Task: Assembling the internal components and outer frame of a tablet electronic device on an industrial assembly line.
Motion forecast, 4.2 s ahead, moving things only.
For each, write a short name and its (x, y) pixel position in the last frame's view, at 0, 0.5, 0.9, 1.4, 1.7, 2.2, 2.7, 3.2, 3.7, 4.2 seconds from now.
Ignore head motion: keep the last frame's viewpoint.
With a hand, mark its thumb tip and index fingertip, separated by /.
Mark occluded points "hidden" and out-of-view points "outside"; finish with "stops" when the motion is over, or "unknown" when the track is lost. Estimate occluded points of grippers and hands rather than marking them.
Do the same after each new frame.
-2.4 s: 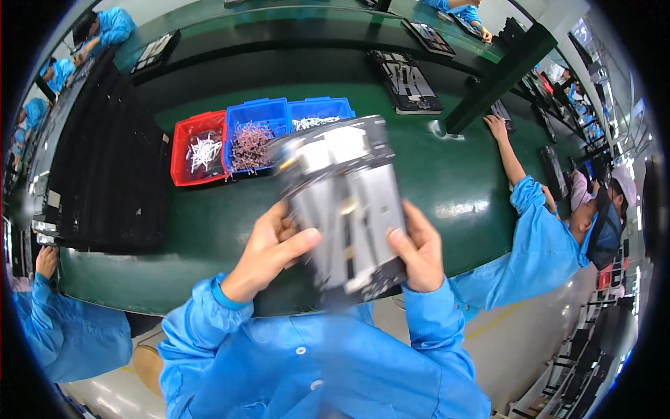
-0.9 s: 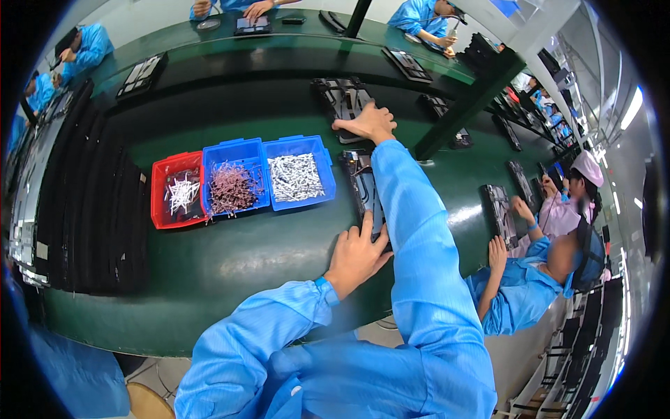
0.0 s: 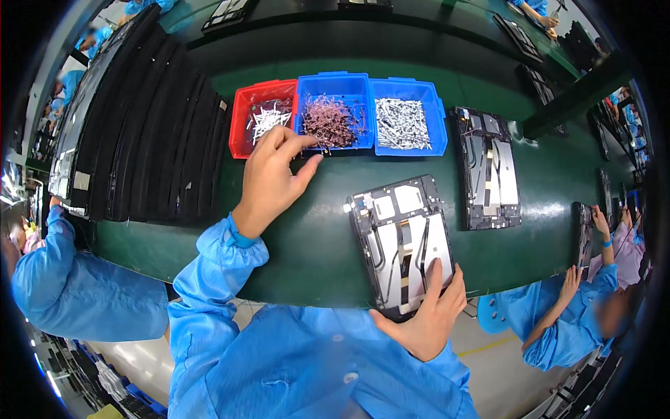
open tablet assembly: (403, 246) (383, 253) (374, 249) (380, 256) (365, 259) (371, 259) stops
small pink-tabbed component: hidden hidden (305, 125) (322, 202) (345, 242) (339, 239) (338, 236) (335, 225) stops
left hand: (315, 158)/(312, 141) (325, 145)/(324, 136) (297, 131)/(297, 126) (314, 206)/(319, 202) (342, 248)/(342, 241) (332, 240)/(331, 233) (324, 237)/(327, 229) (327, 227)/(325, 223) stops
right hand: (382, 310)/(442, 261) (426, 250)/(446, 223) (414, 223)/(436, 193) (401, 209)/(414, 182) (386, 213)/(407, 190) (346, 248)/(345, 232) (348, 248)/(348, 238) (347, 233)/(348, 226) stops

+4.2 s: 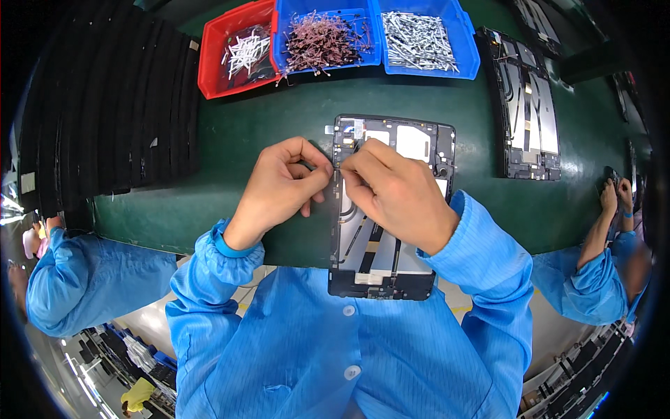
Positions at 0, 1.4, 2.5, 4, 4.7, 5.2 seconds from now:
open tablet assembly: (388, 209) (388, 209) (388, 209) (388, 211) (298, 152) (309, 152)
thin white flex strip: hidden hidden (393, 134) (431, 190) (336, 305) (339, 291)
left hand: (330, 172)/(323, 170) (336, 158)/(330, 158) (321, 96)/(332, 97) (349, 213)/(330, 178) (328, 209)/(303, 179) (326, 208)/(306, 188)
right hand: (355, 180)/(354, 172) (421, 33)/(424, 28) (398, 135)/(399, 132) (428, 199)/(431, 190) (347, 294)/(353, 286) (353, 286)/(354, 276)

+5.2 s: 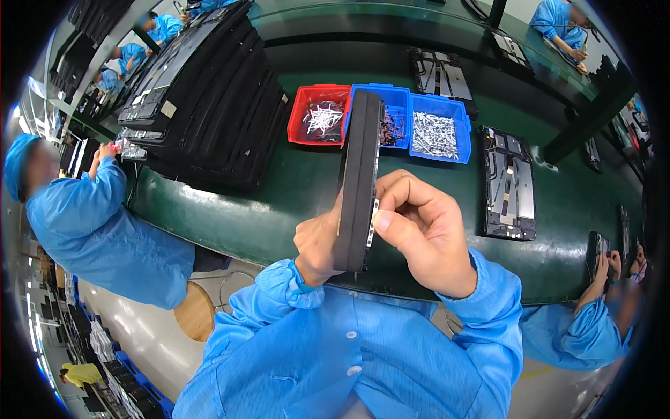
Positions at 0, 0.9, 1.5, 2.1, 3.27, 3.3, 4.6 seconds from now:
open tablet assembly: (359, 183) (361, 187) (364, 188) (325, 184) (511, 182) stops
open tablet assembly: (440, 75) (440, 75) (440, 75) (440, 75) (440, 75) (440, 75) (429, 246)
thin white flex strip: (372, 223) (376, 232) (383, 232) hidden hidden hidden hidden
left hand: (357, 227)/(352, 204) (360, 224)/(349, 192) (355, 234)/(357, 220) (342, 230)/(335, 208) (396, 229)/(396, 218) (396, 230)/(397, 220) (367, 150)/(368, 139)
right hand: (379, 218)/(380, 217) (381, 228)/(383, 226) (386, 217)/(389, 214) (437, 238)/(446, 180) (457, 97)/(468, 84) (416, 77)/(433, 66) (397, 289)/(462, 250)

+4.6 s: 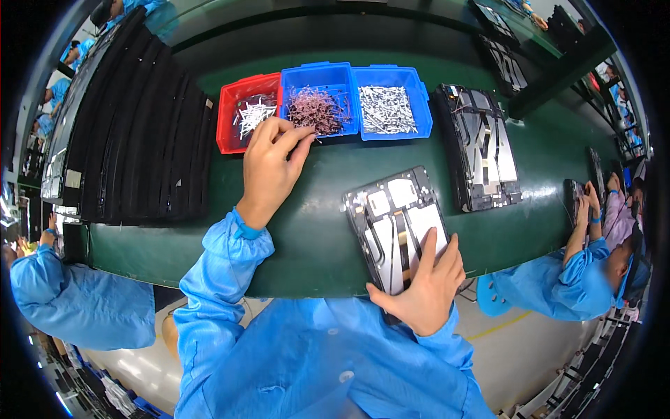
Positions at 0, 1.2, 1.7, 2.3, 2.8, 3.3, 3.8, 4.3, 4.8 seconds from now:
open tablet assembly: (403, 239) (360, 247) stops
small pink-tabbed component: (316, 136) (324, 216) (320, 215) (320, 217) (319, 216) (322, 216) hidden hidden hidden
left hand: (310, 143)/(309, 131) (311, 224)/(313, 210) (311, 217)/(310, 213) (309, 215)/(311, 215) (309, 217)/(311, 217) (313, 218)/(311, 217) (325, 213)/(315, 213) (315, 209)/(311, 210) (347, 175)/(349, 176)
right hand: (377, 285)/(438, 232) (337, 227)/(334, 219) (335, 222)/(332, 217) (335, 223)/(332, 217) (335, 224)/(331, 218) (335, 224)/(335, 218) (350, 179)/(351, 178) (387, 120)/(389, 115) (376, 139)/(370, 144)

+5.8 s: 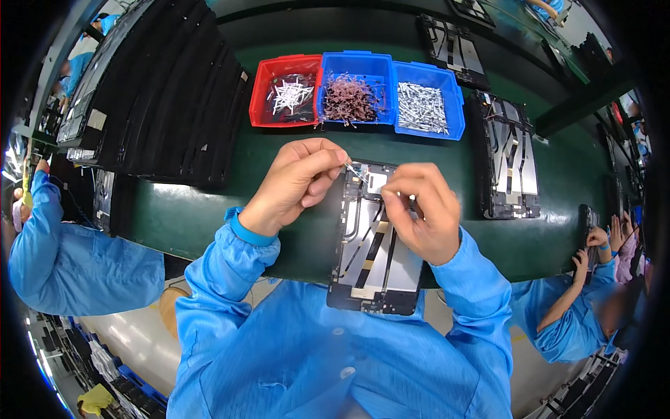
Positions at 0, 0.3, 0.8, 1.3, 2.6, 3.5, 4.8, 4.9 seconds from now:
open tablet assembly: (379, 239) (379, 239) (379, 239) (376, 244) (338, 168) (342, 171) (409, 189) (482, 166)
thin white flex strip: (377, 194) (365, 182) (397, 183) (407, 215) (363, 235) (370, 237) hidden hidden
left hand: (340, 150)/(343, 161) (355, 169)/(356, 176) (277, 85)/(280, 91) (361, 230)/(353, 212) (343, 212)/(327, 181) (346, 214)/(331, 184) (393, 185)/(384, 157) (421, 185)/(403, 158)
right hand: (388, 194)/(390, 186) (372, 193)/(378, 183) (398, 190)/(400, 185) (404, 227)/(411, 216) (370, 231)/(367, 225) (375, 232)/(374, 229) (481, 207)/(480, 177) (529, 188)/(523, 169)

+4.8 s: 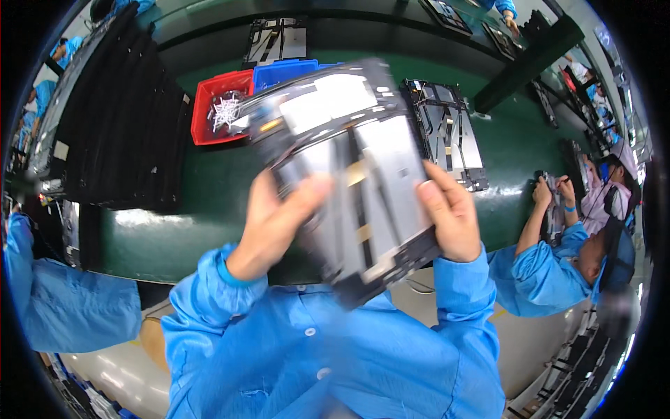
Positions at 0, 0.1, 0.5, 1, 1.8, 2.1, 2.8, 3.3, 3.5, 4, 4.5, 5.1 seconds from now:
open tablet assembly: (345, 183) (420, 151) (457, 135) (450, 135) stops
open tablet assembly: (277, 40) (277, 40) (277, 40) (277, 40) (326, 44) (364, 229) (342, 238) (332, 232) stops
small pink-tabbed component: hidden hidden hidden hidden hidden hidden (260, 132) (304, 216) (299, 204) (296, 213) (298, 205) (294, 207)
left hand: (318, 178)/(312, 156) (352, 176)/(337, 155) (323, 210)/(313, 186) (311, 214)/(306, 213) (258, 172)/(256, 167) (266, 139)/(260, 124) (250, 135)/(249, 133) (301, 221)/(298, 213) (289, 211)/(287, 203) (279, 222)/(284, 207) (278, 212)/(270, 181) (287, 208)/(284, 209)
right hand: (419, 189)/(416, 161) (470, 163)/(463, 147) (493, 139)/(484, 136) (303, 29)/(339, 12) (287, 85)/(329, 23) (367, 307)/(410, 220) (382, 239)/(400, 205) (370, 226)/(384, 190) (361, 207)/(363, 175) (309, 222)/(309, 214) (311, 211)/(311, 204) (308, 213)/(307, 209)

